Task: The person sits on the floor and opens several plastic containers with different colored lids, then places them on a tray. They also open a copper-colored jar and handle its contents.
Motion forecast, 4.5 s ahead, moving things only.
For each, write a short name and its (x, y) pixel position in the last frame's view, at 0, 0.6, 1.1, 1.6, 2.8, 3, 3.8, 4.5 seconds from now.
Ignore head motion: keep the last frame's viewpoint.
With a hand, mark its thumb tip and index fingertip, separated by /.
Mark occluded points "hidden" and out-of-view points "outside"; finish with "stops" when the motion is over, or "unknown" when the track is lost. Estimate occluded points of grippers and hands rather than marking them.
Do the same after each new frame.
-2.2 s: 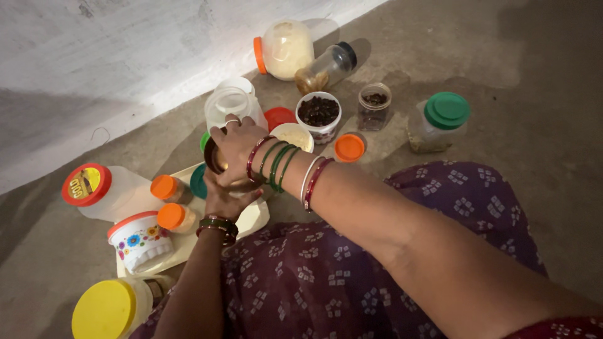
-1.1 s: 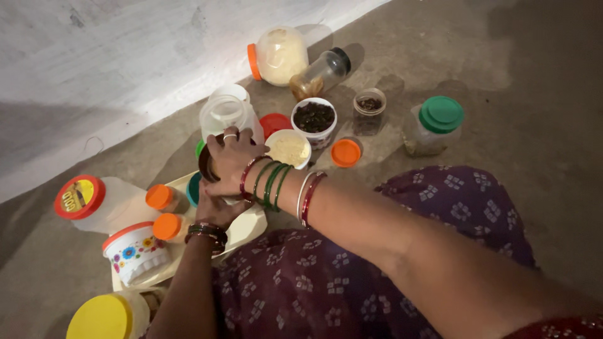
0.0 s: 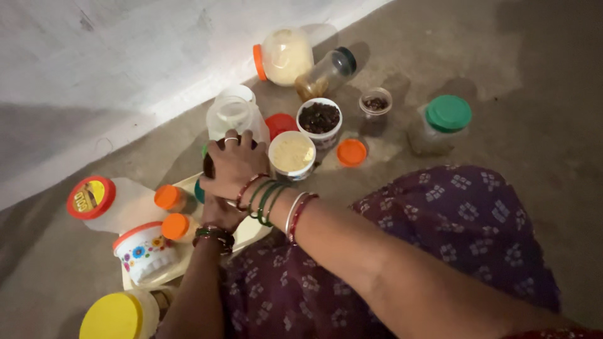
clear jar of yellow lentils: (239, 188) (241, 192) (245, 191) (253, 191) (242, 190) (244, 187) (241, 189) (245, 205)
copper-colored lid ring: (229, 163) (230, 163) (228, 174) (227, 180) (226, 176) (229, 172) stops
copper domed lid with knob: (229, 161) (230, 161) (226, 172) (225, 176) (223, 173) (227, 170) stops
left hand: (259, 204)/(225, 165) (262, 200)/(232, 171) (252, 192)/(196, 152) (236, 171)/(234, 135) (243, 179)/(221, 146) (247, 172)/(223, 144) (184, 165)/(192, 150) (212, 170)/(229, 163)
right hand: (204, 182)/(214, 144) (212, 184)/(210, 151) (214, 164)/(216, 135) (248, 172)/(238, 125) (234, 214)/(231, 150) (237, 208)/(240, 150) (228, 197)/(209, 149) (215, 193)/(206, 143)

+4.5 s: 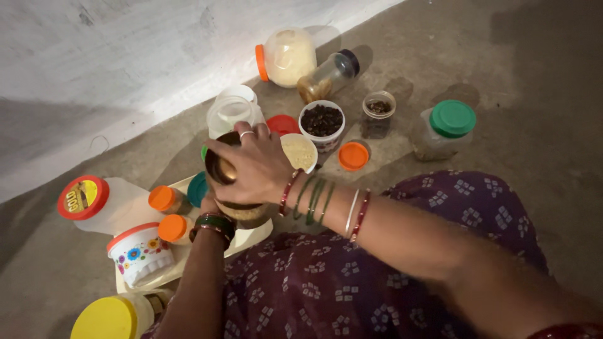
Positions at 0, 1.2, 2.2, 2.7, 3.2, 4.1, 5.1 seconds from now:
clear jar of yellow lentils: (247, 205) (257, 197) (281, 184) (291, 174) stops
copper-colored lid ring: (236, 168) (244, 175) (269, 159) (278, 156) (276, 150) stops
copper domed lid with knob: (233, 166) (241, 173) (268, 153) (278, 152) (275, 147) stops
left hand: (213, 169)/(231, 163) (199, 161)/(220, 149) (245, 151)/(244, 139) (257, 150)/(256, 135) (248, 153)/(246, 140) (300, 157)/(277, 113) (290, 141)/(259, 104)
right hand: (219, 193)/(211, 142) (243, 201)/(216, 140) (277, 177)/(240, 123) (277, 181)/(258, 121) (274, 174)/(257, 123) (291, 134)/(288, 94) (284, 133)/(276, 117)

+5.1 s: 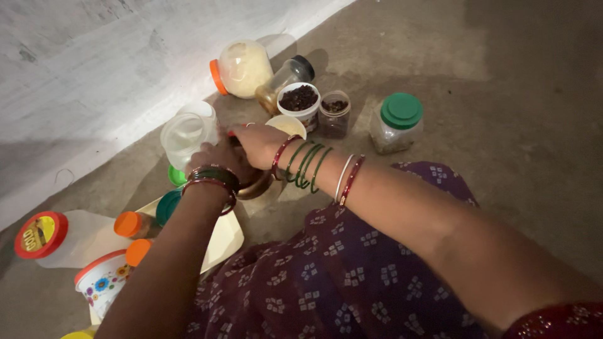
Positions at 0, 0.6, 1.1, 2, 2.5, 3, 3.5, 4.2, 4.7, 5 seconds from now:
copper-colored lid ring: (243, 168) (241, 167) (235, 171) (239, 169) (238, 171) (238, 174) (232, 175) stops
copper domed lid with knob: (241, 164) (237, 163) (231, 168) (235, 164) (235, 166) (234, 170) (228, 172) stops
left hand: (253, 157)/(219, 124) (216, 150)/(199, 153) (214, 164)/(209, 158) (212, 169)/(203, 164) (205, 163)/(197, 167) (252, 178)/(221, 142) (254, 204)/(194, 152) (252, 204)/(193, 152) stops
right hand: (247, 150)/(238, 136) (253, 140)/(254, 127) (235, 147)/(240, 114) (239, 142)/(242, 129) (230, 124)/(243, 102) (223, 160)/(215, 126) (228, 201)/(210, 140) stops

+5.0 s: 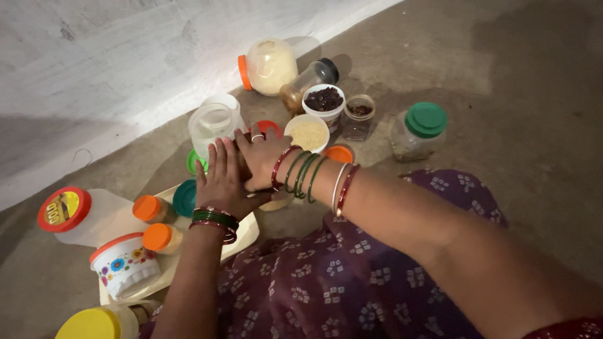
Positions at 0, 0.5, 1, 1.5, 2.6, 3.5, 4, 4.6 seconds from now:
copper-colored lid ring: (254, 165) (256, 149) (259, 147) (251, 147) (262, 155) (251, 159) (240, 159) (260, 170)
copper domed lid with knob: (252, 162) (251, 144) (256, 133) (248, 142) (258, 146) (280, 114) (287, 108) (253, 129)
left hand: (272, 200)/(224, 138) (270, 187)/(210, 126) (235, 170)/(222, 142) (215, 151)/(222, 149) (242, 161)/(233, 147) (216, 165)/(223, 154) (207, 168)/(206, 160) (233, 166)/(230, 159)
right hand: (251, 191)/(238, 129) (255, 165)/(228, 112) (255, 154)/(256, 103) (241, 172)/(240, 109) (245, 152)/(260, 123) (290, 92)/(279, 108) (295, 87)/(290, 107) (256, 111)/(260, 116)

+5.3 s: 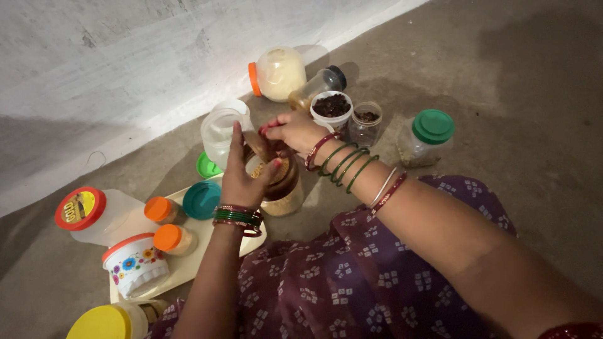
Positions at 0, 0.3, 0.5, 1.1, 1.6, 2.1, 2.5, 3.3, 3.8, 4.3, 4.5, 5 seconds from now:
copper domed lid with knob: (258, 146) (255, 148) (234, 148) (225, 154) (226, 161) (220, 160) (222, 159) (246, 152) (266, 152) (267, 138) (264, 138) (271, 150)
left hand: (278, 164)/(234, 121) (259, 157)/(226, 129) (237, 152)/(212, 134) (215, 164)/(196, 145) (204, 166)/(207, 152) (206, 171)/(190, 155) (194, 165)/(196, 152) (233, 158)/(227, 142) (255, 164)/(240, 147) (292, 181)/(251, 139) (293, 178)/(247, 140) (276, 165)/(252, 128)
right hand: (267, 132)/(262, 131) (269, 133)/(264, 130) (268, 144)/(268, 124) (246, 186)/(249, 134) (269, 190)/(246, 136) (261, 189)/(245, 142) (250, 192)/(250, 135) (245, 163)/(242, 132) (260, 147)/(264, 132) (268, 124)/(277, 120) (264, 128)/(270, 119) (266, 162)/(263, 121)

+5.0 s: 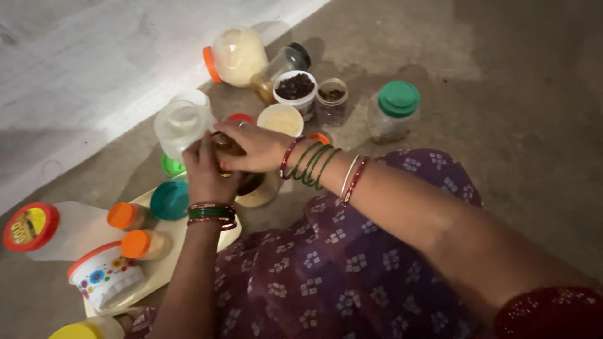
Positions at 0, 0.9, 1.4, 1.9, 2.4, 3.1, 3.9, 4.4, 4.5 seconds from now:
copper-colored lid ring: (236, 167) (239, 165) (244, 164) (250, 168) (247, 165) (230, 166) (244, 166) stops
copper domed lid with knob: (229, 151) hidden hidden (248, 169) (244, 159) (228, 164) (240, 165) (244, 163) (246, 164)
left hand: (238, 165)/(206, 130) (256, 185)/(223, 141) (268, 192)/(241, 134) (266, 184)/(251, 142) (256, 150)/(247, 130) (195, 168)/(203, 150) (230, 163)/(212, 141) (260, 188)/(239, 135) (259, 188)/(239, 135)
right hand: (225, 164)/(217, 121) (239, 160)/(231, 140) (247, 156)/(243, 123) (245, 139)/(257, 111) (243, 129)/(254, 117) (214, 177)/(225, 131) (249, 190)/(228, 120) (267, 175)/(239, 124) (267, 174)/(240, 124)

